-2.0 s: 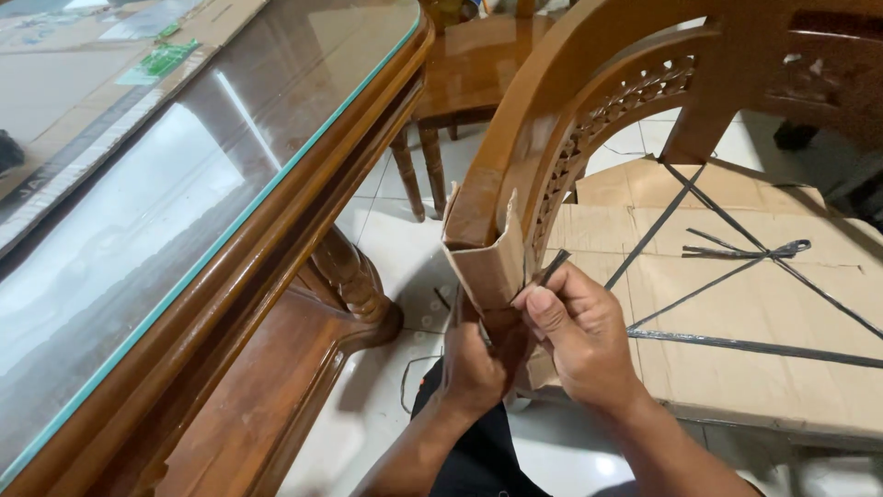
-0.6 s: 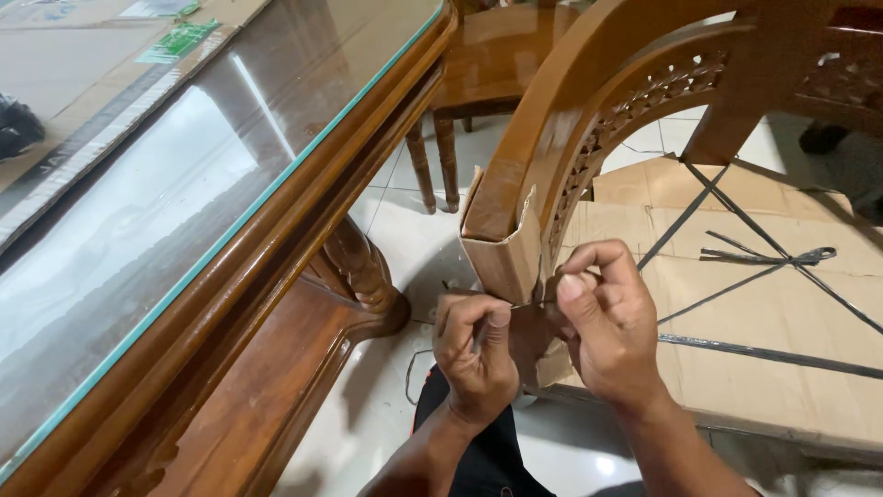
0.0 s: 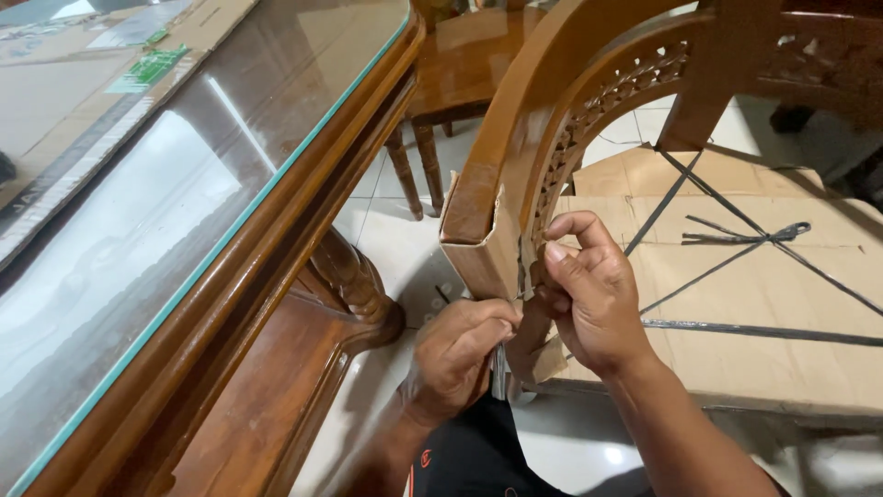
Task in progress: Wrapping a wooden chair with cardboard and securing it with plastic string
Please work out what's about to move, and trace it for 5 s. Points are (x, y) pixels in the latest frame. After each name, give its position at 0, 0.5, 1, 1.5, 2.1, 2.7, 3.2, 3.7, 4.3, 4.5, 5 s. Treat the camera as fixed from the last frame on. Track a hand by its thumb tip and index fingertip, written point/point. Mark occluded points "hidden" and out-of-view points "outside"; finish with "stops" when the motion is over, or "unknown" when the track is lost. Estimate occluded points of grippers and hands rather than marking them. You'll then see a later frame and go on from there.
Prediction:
short black plastic string: (521, 297) (527, 300) (544, 310) (527, 307) (535, 310) (510, 315) (514, 326) (509, 303) (486, 313) (507, 300) (486, 312)
left hand: (502, 333)/(506, 327) (519, 317)/(513, 306) (532, 323)/(534, 312) (519, 315)/(517, 308) (524, 335)/(540, 324) (503, 355)/(501, 317) (511, 330)/(509, 302) (503, 313)/(502, 305) (493, 319)/(493, 315) (488, 318)/(492, 316) (464, 309)/(467, 311)
right hand: (548, 248)/(555, 241) (569, 329)/(569, 317) (597, 321)/(571, 266) (546, 309)/(533, 310) (551, 304)/(536, 300) (519, 324)/(516, 302) (517, 353)/(515, 338) (527, 314)/(525, 268) (509, 285)/(525, 276) (534, 283)/(537, 286) (515, 333)/(519, 336)

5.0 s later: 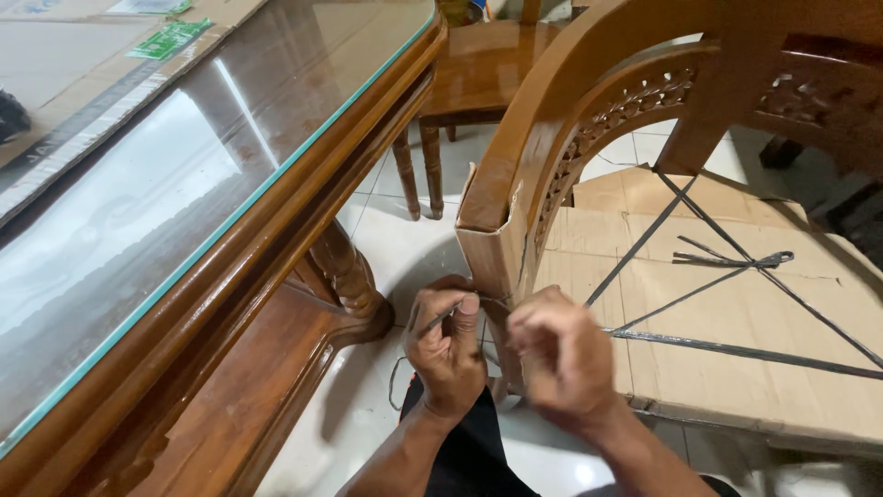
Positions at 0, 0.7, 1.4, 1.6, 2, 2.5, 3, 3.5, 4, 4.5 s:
short black plastic string: (491, 300) (531, 293) (524, 298) (525, 295) (524, 297) (508, 296) (509, 297) (509, 297) (507, 300) (499, 302)
left hand: (470, 297)/(472, 299) (500, 316)/(509, 310) (512, 314)/(524, 300) (515, 310)/(520, 299) (518, 311)/(520, 297) (501, 309)/(487, 279) (498, 311)/(484, 306) (493, 312)/(481, 311) (491, 303)/(494, 301) (497, 318)/(462, 293)
right hand: (519, 321)/(523, 324) (576, 289)/(583, 286) (533, 330)/(546, 280) (536, 313)/(531, 278) (530, 309)/(532, 308) (520, 303)/(519, 297) (520, 303)/(520, 296) (527, 309)/(516, 301) (522, 304)/(514, 305) (518, 304)/(512, 305)

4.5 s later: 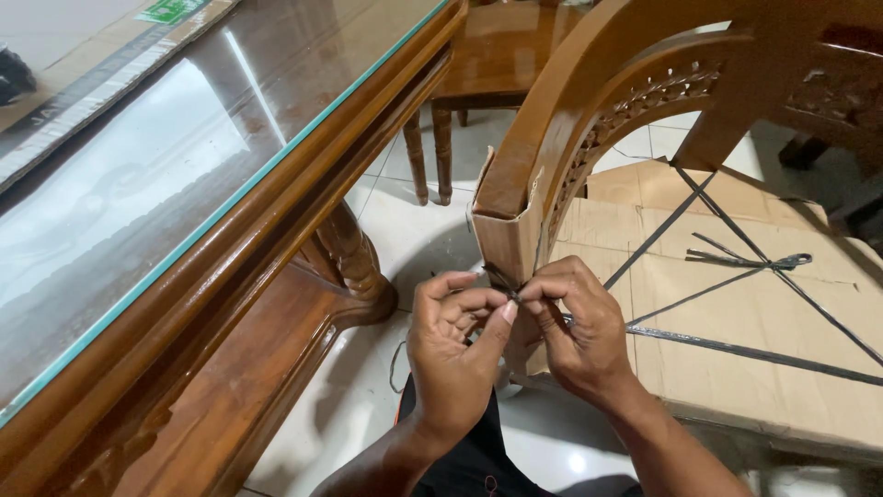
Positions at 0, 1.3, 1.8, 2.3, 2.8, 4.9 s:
short black plastic string: (510, 293) (540, 339) stops
left hand: (510, 308)/(475, 281) (570, 419)/(578, 381) (588, 409)/(636, 351) (652, 429)/(655, 357) (608, 413)/(645, 355) (565, 331)/(576, 315)
right hand: (531, 296)/(525, 297) (622, 378)/(637, 345) (670, 445)/(682, 415) outside outside outside

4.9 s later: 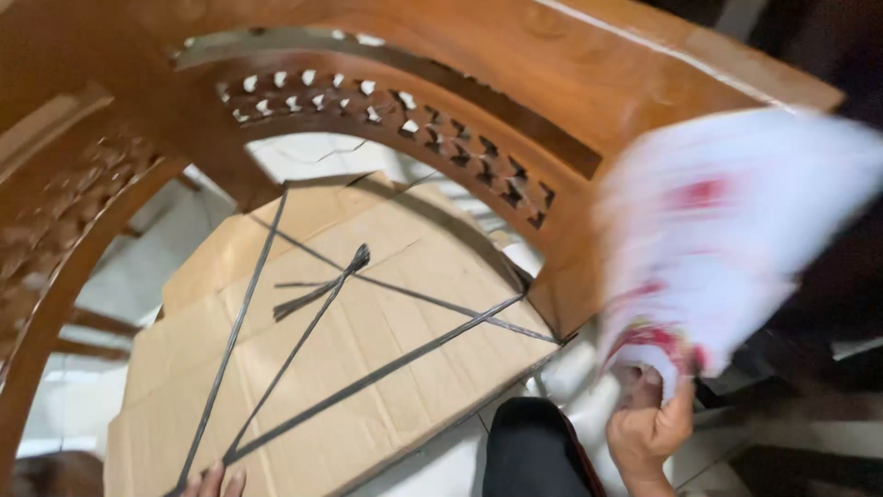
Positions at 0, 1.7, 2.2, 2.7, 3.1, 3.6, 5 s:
folded cardboard strip with white and red printed side: (717, 242) (593, 296) (590, 290) (588, 284) (647, 222) (598, 219) (554, 291)
left hand: (211, 476)/(217, 447) (321, 459)/(375, 427) outside outside (551, 385)/(543, 331) (586, 338)/(525, 274) (567, 316)/(511, 278)
right hand: (654, 375)/(685, 349) (626, 283)/(620, 283) unknown

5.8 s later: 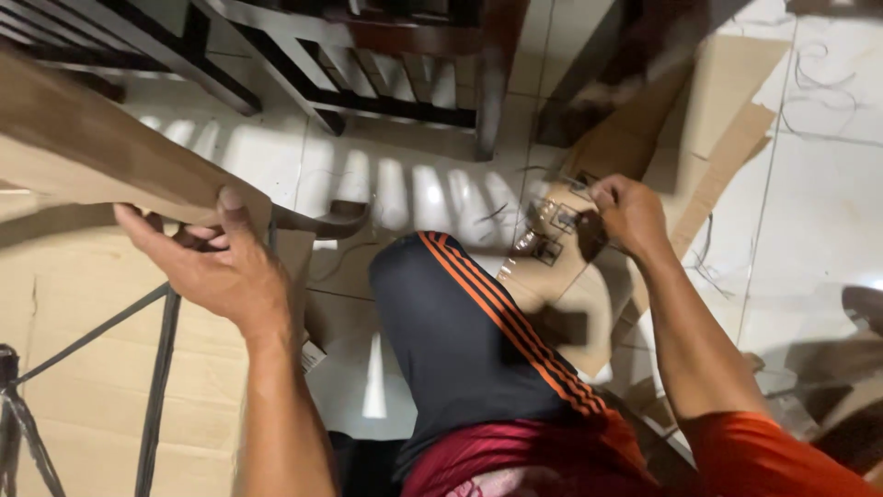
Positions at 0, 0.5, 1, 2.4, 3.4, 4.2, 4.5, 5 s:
folded cardboard strip with white and red printed side: (110, 155) (117, 155) (127, 153) outside stops
long black plastic string: (566, 204) (578, 209) (553, 207) (238, 310) outside (383, 209) (201, 11) (190, 59)
left hand: (220, 193)/(119, 208) (217, 195)/(119, 210) (221, 190)/(121, 207) (177, 339)/(210, 316) outside (145, 449)/(153, 410) (151, 442)/(152, 417) (177, 366)/(133, 357)
right hand: (597, 193)/(594, 195) (634, 227)/(635, 213) (566, 206)/(556, 187) (258, 312)/(269, 326) outside/(168, 478) (350, 123)/(331, 109) (166, 32)/outside (97, 96)/(82, 14)

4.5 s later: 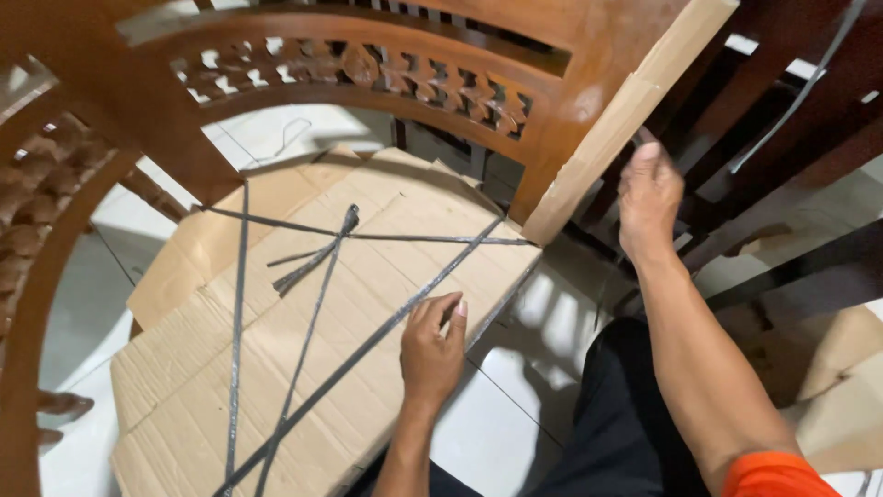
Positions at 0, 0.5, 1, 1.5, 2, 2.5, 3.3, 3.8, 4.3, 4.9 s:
folded cardboard strip with white and red printed side: (624, 117) (624, 117) (607, 75) (608, 126) (679, 154) (681, 157) (689, 157) (588, 108) (590, 102) (592, 102)
long black plastic string: (637, 145) (622, 149) (637, 166) (653, 184) (582, 177) (550, 199) (525, 191) (553, 208) (557, 110) (519, 121)
left hand: (460, 304)/(461, 294) (503, 274)/(483, 256) (615, 145)/(602, 115) (676, 180)/(662, 173) (582, 176)/(594, 199) (500, 124)/(515, 150) (511, 106)/(510, 107) (550, 70)/(547, 57) (578, 105)/(518, 70) (524, 126)/(527, 135)
right hand: (650, 144)/(635, 133) (599, 148)/(606, 123) (625, 128)/(598, 120) (669, 158)/(640, 143) (632, 206)/(641, 171) (625, 204)/(623, 180) (633, 202)/(635, 167) (575, 157)/(598, 115) (581, 152)/(604, 106) (583, 148)/(603, 109)

